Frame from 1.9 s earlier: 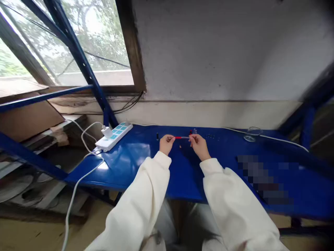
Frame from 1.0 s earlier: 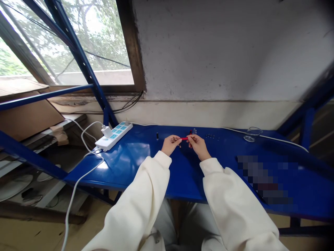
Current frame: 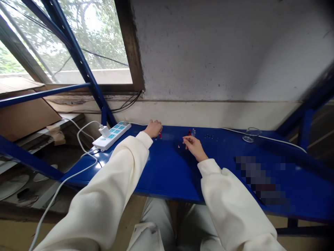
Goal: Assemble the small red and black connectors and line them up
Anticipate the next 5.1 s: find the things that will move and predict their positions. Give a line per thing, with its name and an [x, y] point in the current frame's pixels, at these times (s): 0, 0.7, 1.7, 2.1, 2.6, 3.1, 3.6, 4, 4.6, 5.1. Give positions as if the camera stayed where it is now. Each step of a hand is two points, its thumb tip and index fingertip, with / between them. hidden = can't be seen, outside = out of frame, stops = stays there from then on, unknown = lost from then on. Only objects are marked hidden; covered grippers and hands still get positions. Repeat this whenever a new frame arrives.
red connector: [189, 133] [189, 133] [189, 133] [189, 133] [185, 137] [179, 139] [177, 138] [177, 138] [183, 136] [183, 139]
left hand: [159, 132]/[160, 133] [158, 133]/[159, 133] [174, 135]/[177, 130] [185, 141]/[191, 133] [183, 138]/[183, 138] [178, 140]/[177, 140] [175, 139]/[173, 139] [175, 139]/[173, 139] [181, 141]/[180, 135] [180, 140]/[179, 138]
right hand: [184, 139]/[183, 139] [185, 139]/[183, 139] [196, 142]/[195, 142] [193, 144]/[191, 140] [190, 144]/[190, 140] [189, 143]/[191, 139] [187, 143]/[186, 141] [190, 138]/[188, 136] [190, 137]/[189, 136] [188, 140]/[186, 133]

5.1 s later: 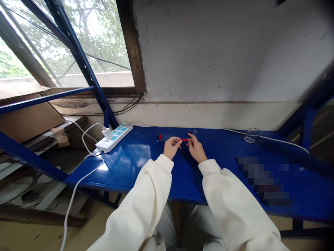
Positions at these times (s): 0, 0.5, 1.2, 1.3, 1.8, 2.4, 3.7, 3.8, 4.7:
red connector: [185, 140] [183, 138] [164, 137] stops
black connector: hidden hidden hidden hidden hidden hidden [188, 136] [184, 136] [176, 140]
left hand: [182, 141]/[181, 140] [180, 137]/[182, 137] [163, 134]/[164, 135] [163, 134]/[164, 135] [162, 133]/[164, 135] [163, 133]/[165, 133] [187, 136]/[189, 137] [186, 136]/[187, 136] [179, 139]/[178, 139]
right hand: [190, 141]/[188, 134] [188, 146]/[187, 134] [188, 146]/[185, 136] [188, 146]/[185, 136] [188, 146]/[185, 136] [189, 146]/[185, 139] [191, 143]/[193, 138] [190, 143]/[192, 138] [188, 144]/[189, 139]

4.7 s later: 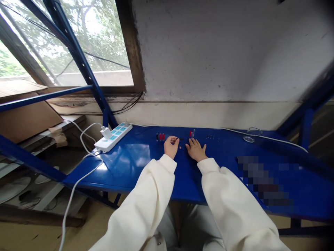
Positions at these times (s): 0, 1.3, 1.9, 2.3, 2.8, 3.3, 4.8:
black connector: [175, 140] [174, 141] [176, 139] [187, 140] [183, 134] [168, 137] [167, 136]
left hand: [179, 139]/[177, 139] [177, 139]/[176, 138] [179, 140]/[178, 137] [186, 142]/[184, 140] [184, 136]/[185, 134] [166, 134]/[167, 134] [187, 137]/[192, 127]
right hand: [187, 143]/[189, 139] [187, 144]/[187, 144] [188, 139]/[185, 140] [192, 142]/[188, 134] [190, 143]/[187, 132] [190, 142]/[187, 134] [194, 144]/[193, 137]

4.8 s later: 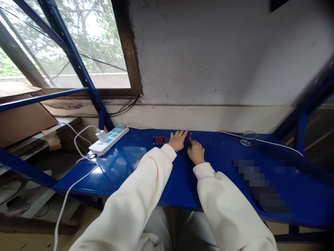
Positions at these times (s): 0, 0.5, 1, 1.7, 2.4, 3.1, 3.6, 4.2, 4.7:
red connector: [187, 136] [183, 139] [179, 142] [178, 141] [178, 142] [184, 141] [168, 139] [167, 140] hidden
left hand: [184, 140]/[188, 130] [185, 138]/[186, 138] [177, 142]/[177, 141] [176, 143]/[175, 142] [175, 142]/[174, 141] [182, 139]/[182, 139] [166, 138]/[169, 138] [167, 139]/[169, 138] [174, 137]/[175, 136]
right hand: [191, 147]/[190, 140] [192, 147]/[191, 141] [186, 142]/[187, 138] [192, 137]/[192, 137] unknown

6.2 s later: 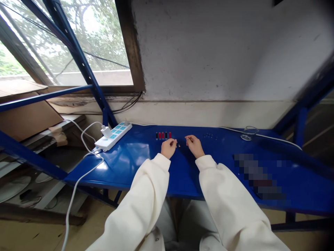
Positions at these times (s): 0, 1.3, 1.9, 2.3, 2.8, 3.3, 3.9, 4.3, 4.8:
red connector: [170, 135] [175, 138] [181, 139] [180, 139] [179, 139] [175, 137] [177, 140] [178, 141] [184, 137]
left hand: [176, 140]/[177, 144] [173, 136]/[174, 136] [179, 137]/[179, 138] [178, 135]/[177, 140] [176, 135]/[176, 142] [172, 133]/[173, 139] [176, 135]/[177, 141] [176, 135]/[178, 139] [177, 138]/[179, 140]
right hand: [187, 137]/[185, 139] [186, 137]/[184, 138] [186, 136]/[186, 144] [184, 137]/[185, 144] [185, 136]/[183, 139] [188, 135]/[187, 143] [179, 142]/[180, 143] [177, 145]/[178, 145] [183, 139]/[185, 139]

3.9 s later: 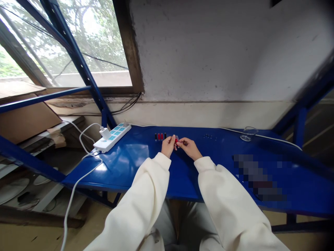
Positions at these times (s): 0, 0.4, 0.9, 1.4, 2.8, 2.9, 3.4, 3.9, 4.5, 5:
black connector: [165, 136] [165, 136] [165, 136] [165, 136] [165, 136] [165, 136] [166, 137] [167, 138] [179, 140] [179, 140]
red connector: [176, 141] [177, 142] [183, 138] [189, 131] [186, 132] stops
clear connector sleeve: [177, 137] hidden hidden hidden [189, 130] stops
left hand: [175, 136]/[176, 142] [175, 136]/[177, 140] [176, 139]/[178, 142] [179, 141]/[180, 143] [179, 142]/[180, 144] [179, 142]/[180, 144] [170, 139]/[165, 131] [168, 138]/[167, 133] [178, 138]/[178, 137] [177, 138]/[178, 138]
right hand: [178, 143]/[179, 144] [177, 146]/[177, 147] [183, 140]/[184, 140] [188, 134]/[190, 134] [188, 135]/[189, 135] [188, 135]/[188, 135] [190, 137]/[192, 135] [182, 142]/[182, 143] [185, 136]/[184, 145] [184, 137]/[184, 144]

